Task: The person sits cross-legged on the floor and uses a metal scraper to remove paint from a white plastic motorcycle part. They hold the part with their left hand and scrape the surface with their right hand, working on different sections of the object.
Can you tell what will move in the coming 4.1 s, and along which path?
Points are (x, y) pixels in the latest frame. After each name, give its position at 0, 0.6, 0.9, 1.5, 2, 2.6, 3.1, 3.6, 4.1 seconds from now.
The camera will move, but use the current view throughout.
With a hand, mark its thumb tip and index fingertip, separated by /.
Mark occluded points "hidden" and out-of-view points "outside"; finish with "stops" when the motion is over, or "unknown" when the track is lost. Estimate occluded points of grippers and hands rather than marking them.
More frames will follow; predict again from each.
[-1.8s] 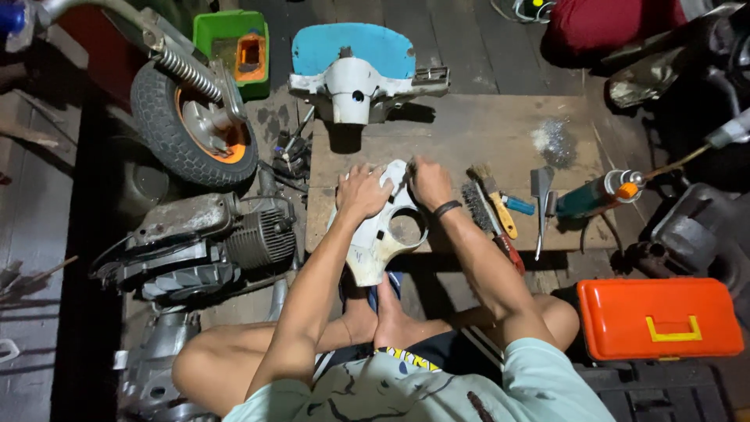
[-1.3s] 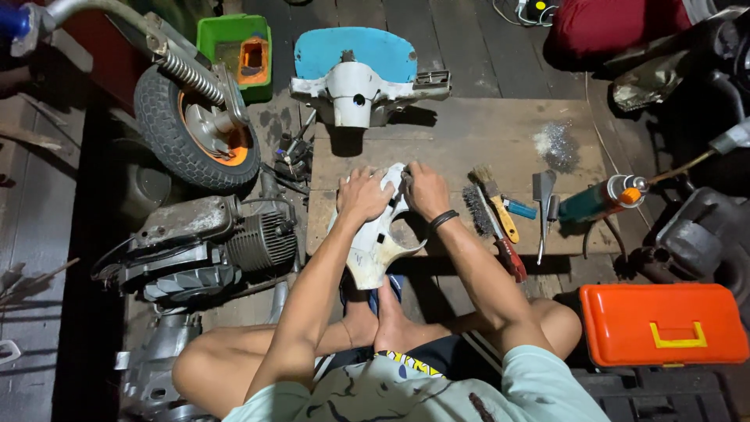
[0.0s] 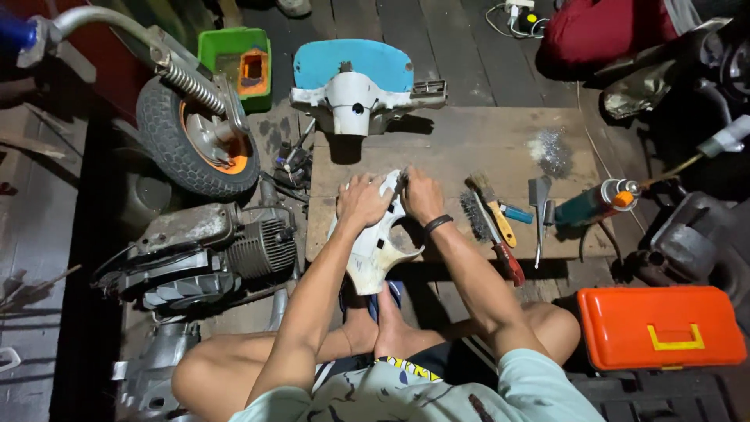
right hand: (404, 189)/(409, 169) (407, 187)/(410, 184) (409, 187)/(414, 183) (411, 184)/(413, 181) (411, 187)/(414, 183) (407, 190)/(410, 188) (406, 192)/(410, 191) (406, 188)/(409, 176) (403, 184)/(407, 176)

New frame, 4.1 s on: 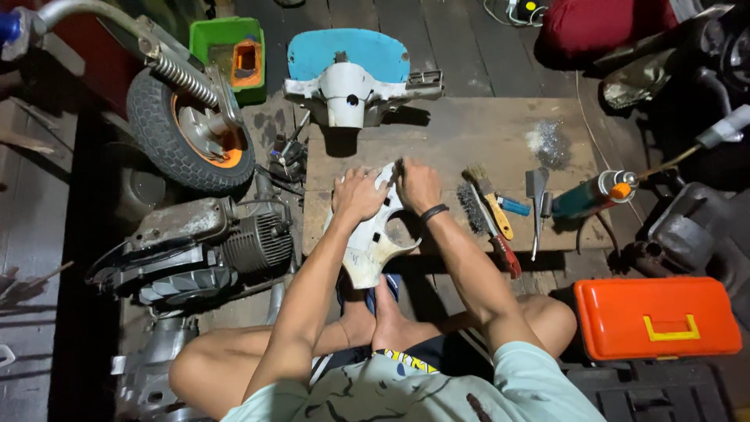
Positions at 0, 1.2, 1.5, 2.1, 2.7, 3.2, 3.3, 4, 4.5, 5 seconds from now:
thin dark metal scraper: (400, 170) (407, 168) (411, 172) (418, 170) (418, 174) (417, 174) (413, 179) (413, 195) stops

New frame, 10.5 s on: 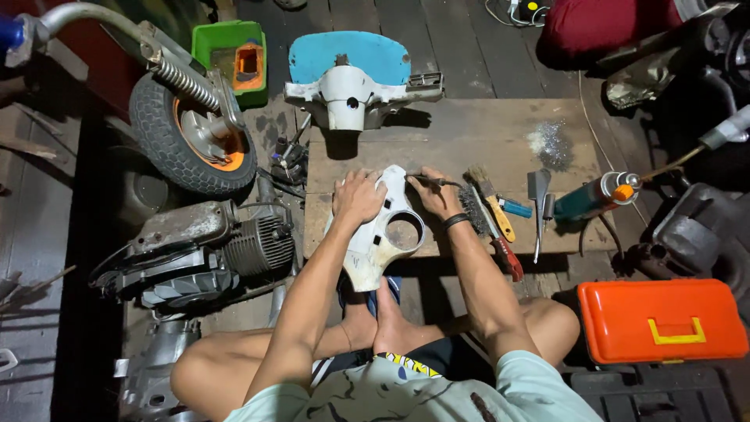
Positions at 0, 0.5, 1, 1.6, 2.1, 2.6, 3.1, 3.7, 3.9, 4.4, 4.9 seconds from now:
right hand: (407, 179)/(415, 178) (405, 176)/(413, 173) (409, 177)/(414, 176) (406, 178)/(410, 175) (405, 181)/(410, 176) (406, 176)/(414, 176) (399, 170)/(403, 168) (404, 174)/(412, 170) (411, 181)/(414, 180) stops

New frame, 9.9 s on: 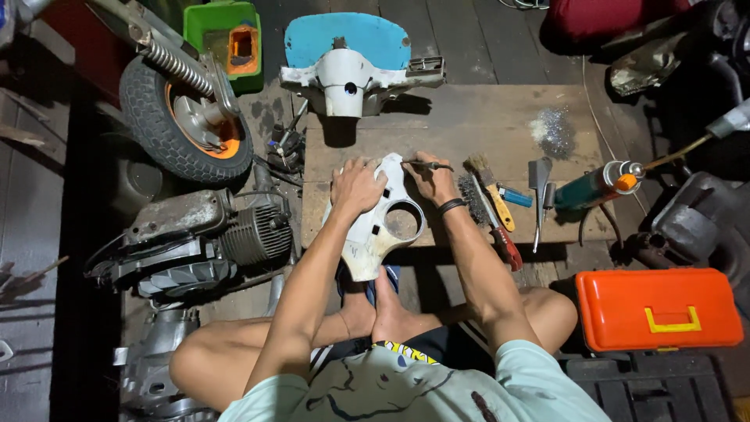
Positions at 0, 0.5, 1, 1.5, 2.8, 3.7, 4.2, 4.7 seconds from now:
thin dark metal scraper: (429, 164) (422, 162) (431, 176) (423, 179) (467, 167) (443, 183) (426, 181) (421, 188)
left hand: (383, 172)/(380, 164) (383, 171)/(378, 164) (383, 171)/(380, 163) (384, 172)/(380, 165) (385, 174)/(376, 162) (398, 213)/(391, 175) (395, 211)/(385, 173) (396, 212)/(385, 173)
right hand: (405, 165)/(411, 164) (401, 161)/(406, 161) (407, 165)/(414, 165) (402, 168)/(407, 168) (424, 156)/(440, 153) (414, 177)/(433, 170) (404, 175)/(413, 174) (406, 181)/(414, 184)

